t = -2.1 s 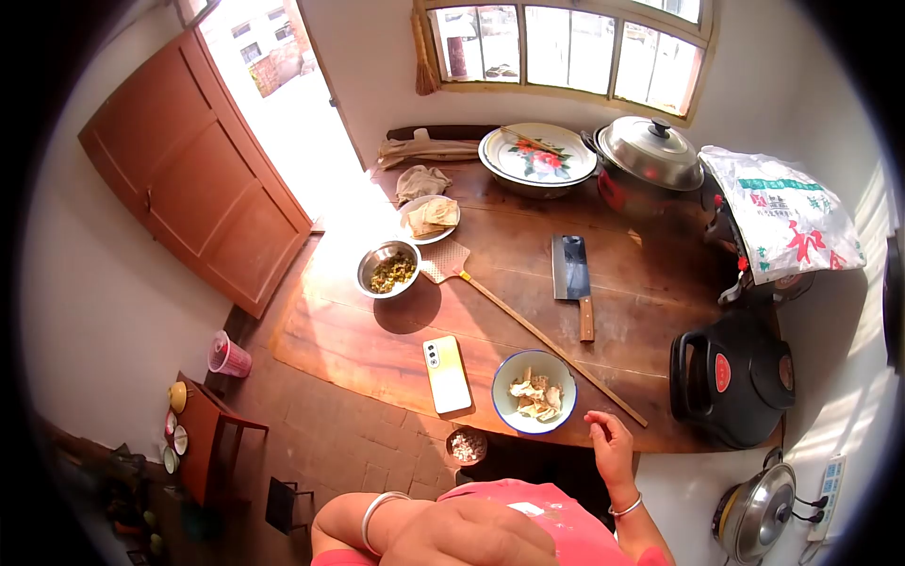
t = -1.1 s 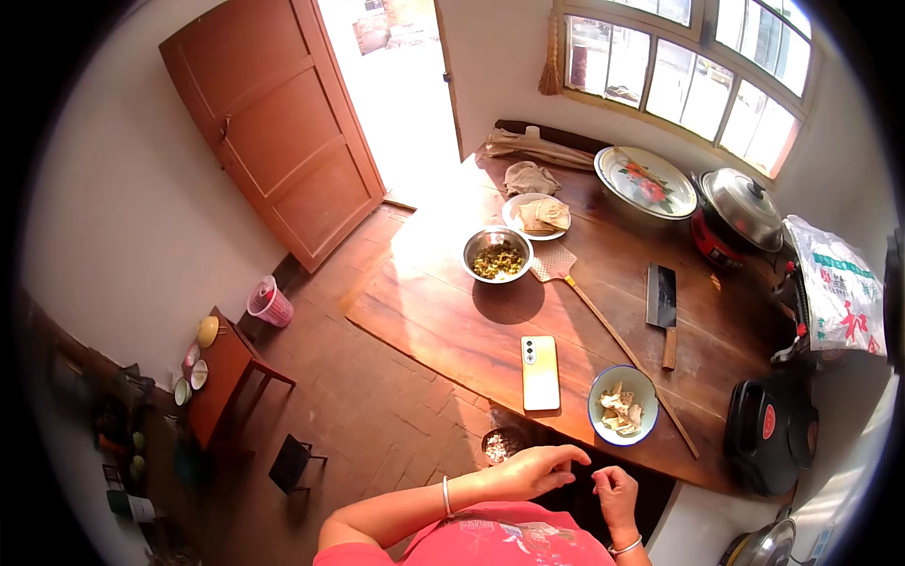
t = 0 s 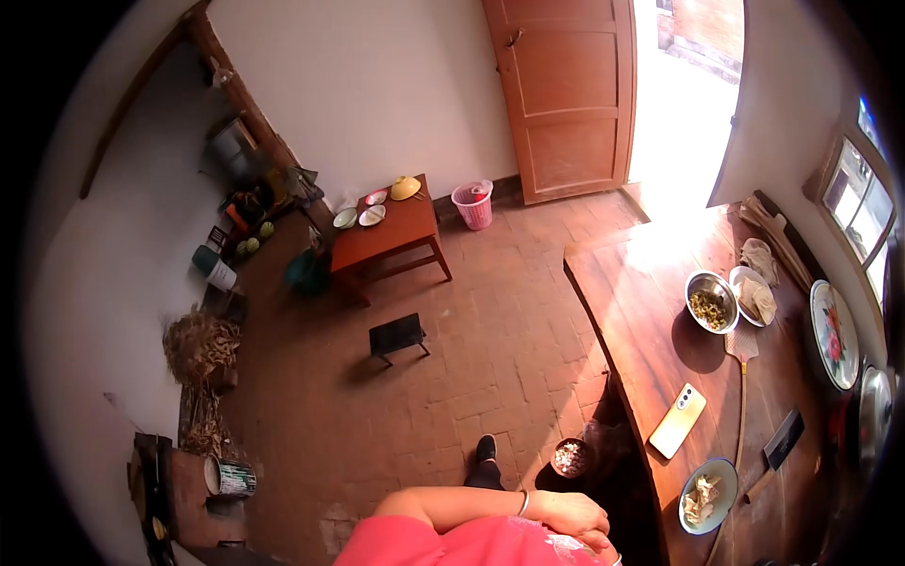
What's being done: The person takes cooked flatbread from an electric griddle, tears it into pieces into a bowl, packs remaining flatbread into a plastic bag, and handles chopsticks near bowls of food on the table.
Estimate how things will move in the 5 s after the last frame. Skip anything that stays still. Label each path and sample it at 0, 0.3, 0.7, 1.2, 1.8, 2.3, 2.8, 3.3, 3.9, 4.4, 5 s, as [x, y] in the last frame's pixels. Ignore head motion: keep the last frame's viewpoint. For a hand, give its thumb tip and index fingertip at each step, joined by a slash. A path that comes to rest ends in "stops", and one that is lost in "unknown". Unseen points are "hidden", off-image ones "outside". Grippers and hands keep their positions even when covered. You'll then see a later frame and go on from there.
left hand: [603, 543]/[597, 537] [570, 510]/[568, 504] [502, 425]/[509, 429] [517, 358]/[524, 363] [584, 297]/[586, 293] [603, 282]/[604, 281] [599, 281]/[599, 280] [601, 290]/[601, 289] [600, 292]/[601, 292] [594, 296]/[602, 300] [604, 295]/[605, 298]
right hand: [562, 499]/[558, 491] [524, 460]/[521, 454] [476, 413]/[474, 410] [486, 374]/[484, 373] [718, 298]/[716, 293] [752, 320]/[752, 322] [768, 327]/[769, 335] [765, 328]/[764, 333] [765, 322]/[763, 324] [757, 316]/[755, 319] [754, 303]/[756, 316]

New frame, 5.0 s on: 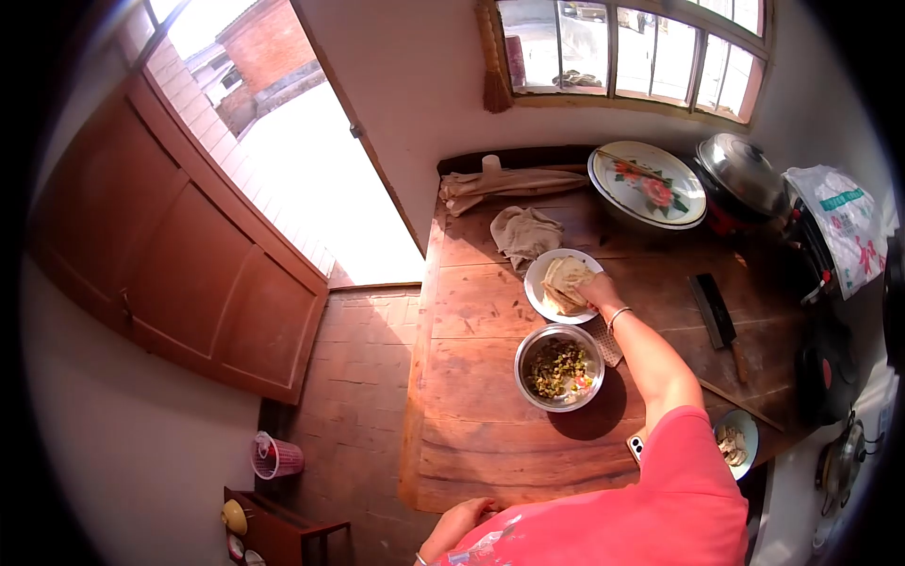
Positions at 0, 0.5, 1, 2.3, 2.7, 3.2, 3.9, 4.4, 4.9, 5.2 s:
stack of folded flatbread: [567, 283] [566, 282] [562, 282] [590, 236] [578, 258] [567, 275] [566, 284] stops
left hand: [493, 513]/[492, 504] [495, 513]/[494, 504] [498, 514]/[502, 503] [499, 509]/[495, 500] [495, 507]/[493, 499] [495, 508]/[492, 500] [499, 506]/[497, 497] [495, 510]/[489, 507] [500, 527]/[495, 522] [485, 562]/[477, 552]
right hand: [574, 286]/[585, 289] [572, 285]/[583, 282] [564, 286]/[570, 281] [596, 242]/[612, 230] [584, 260]/[600, 250] [570, 273]/[574, 266] [568, 282]/[574, 276] [590, 262]/[602, 244] [431, 439]/[412, 431] [417, 518]/[401, 511]

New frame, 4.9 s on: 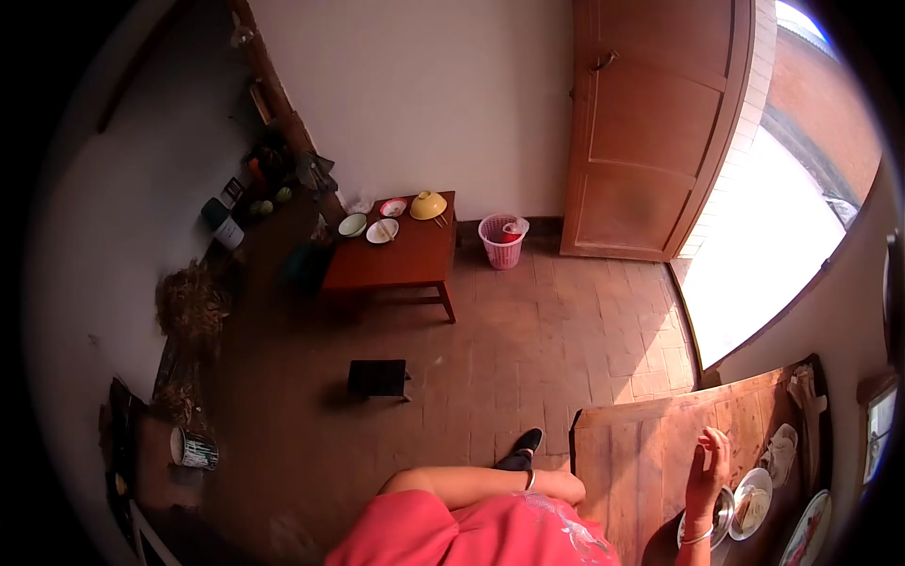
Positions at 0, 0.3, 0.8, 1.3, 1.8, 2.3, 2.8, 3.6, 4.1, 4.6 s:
left hand: [570, 512]/[569, 505] [542, 511]/[548, 500] [480, 462]/[483, 459] [423, 386]/[424, 387] [435, 311]/[438, 314] [438, 265]/[438, 267] [399, 225]/[400, 227] [373, 202]/[372, 200] unknown
right hand: [701, 450]/[709, 434] [575, 436]/[579, 419] [569, 437]/[576, 415] [563, 428]/[575, 413] [575, 432]/[584, 410] [574, 349]/[580, 331] [522, 262]/[524, 249] [473, 227]/[478, 220] unknown

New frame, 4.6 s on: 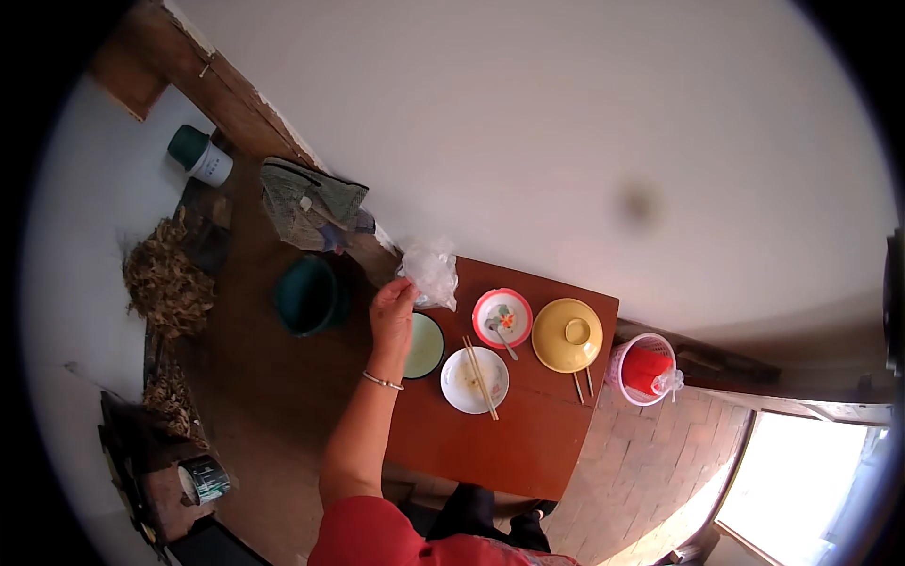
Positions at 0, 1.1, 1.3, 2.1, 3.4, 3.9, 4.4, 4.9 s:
clear plastic bag: hidden [617, 445] [657, 494] outside outside outside outside outside

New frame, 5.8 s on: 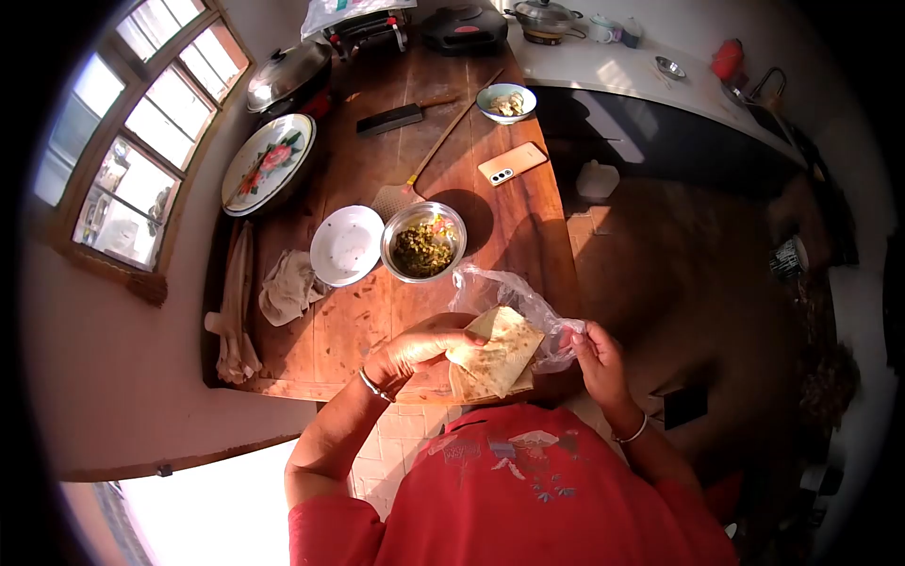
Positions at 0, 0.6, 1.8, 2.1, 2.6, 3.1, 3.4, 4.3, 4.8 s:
stack of folded flatbread: [498, 351] [502, 305] [519, 336] [512, 344] [519, 336] [522, 343] [523, 342] hidden hidden
clear plastic bag: [520, 308] [511, 314] [521, 339] [514, 352] [516, 343] [518, 350] [520, 347] [490, 360] [476, 366]
left hand: [480, 337]/[496, 332] [491, 312]/[505, 303] [489, 378]/[488, 356] [470, 391]/[453, 344] [490, 398]/[496, 388] [515, 369]/[529, 361] [518, 370]/[528, 378] [498, 366]/[507, 346] [452, 353]/[453, 348]
right hand: [572, 339]/[563, 332] [527, 385]/[512, 373] [587, 331]/[576, 329] [573, 334]/[560, 319] [506, 376]/[492, 355] [514, 391]/[512, 396] [523, 395]/[520, 391] [509, 385]/[493, 365] [545, 373]/[543, 370]

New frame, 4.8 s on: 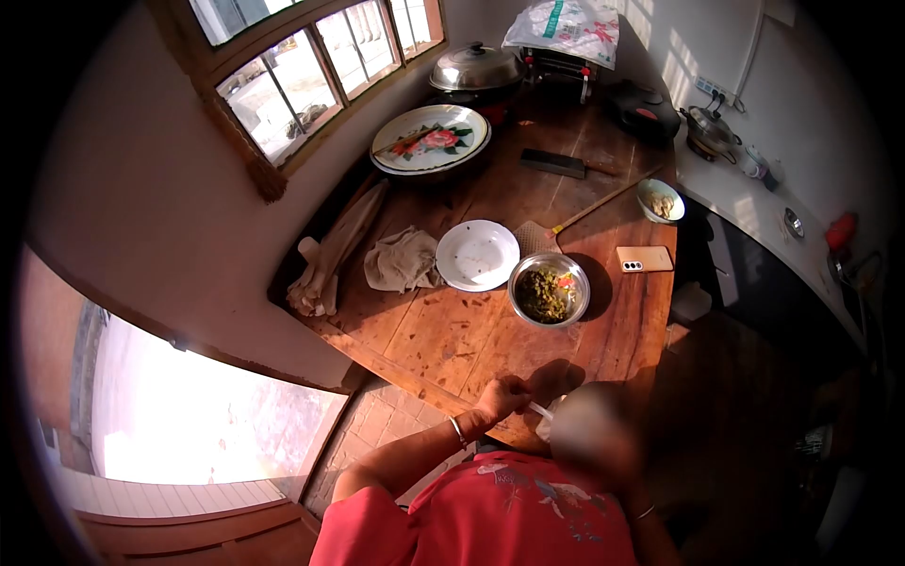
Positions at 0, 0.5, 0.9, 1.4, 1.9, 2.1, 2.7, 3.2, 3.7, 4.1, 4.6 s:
stack of folded flatbread: hidden hidden [540, 407] [525, 393] [525, 393] [525, 393] [525, 393] [525, 393] hidden hidden hidden
white enamel plate: [478, 256] [478, 256] [478, 256] [478, 256] [478, 256] [478, 256] [462, 246] [500, 253] [552, 308] [575, 325] [601, 341]
clear plastic bag: [546, 417] [541, 410] [537, 404] [521, 389] [521, 389] [521, 389] [521, 389] [521, 389] [521, 389] hidden hidden
crumpled beige dishcloth: [403, 260] [403, 260] [403, 260] [397, 257] [376, 273] [364, 276] [363, 279] hidden hidden hidden hidden
left hand: [530, 396]/[532, 392] [573, 434]/[581, 433] [521, 388]/[530, 385] [421, 273]/[423, 256] [390, 275]/[385, 274] [392, 268]/[387, 273] [433, 267]/[436, 260] [434, 271]/[440, 262] [466, 318]/[470, 300] [484, 332]/[493, 308] [504, 339]/[514, 315]
right hand: [603, 449]/[603, 446] [581, 439]/[580, 433] [616, 433]/[611, 428] [609, 452]/[604, 447] [606, 462]/[603, 457] [608, 462]/[605, 456] [620, 461]/[616, 457] [641, 430]/[636, 422] [657, 405]/[652, 390] [657, 414]/[651, 397] [665, 425]/[661, 414]

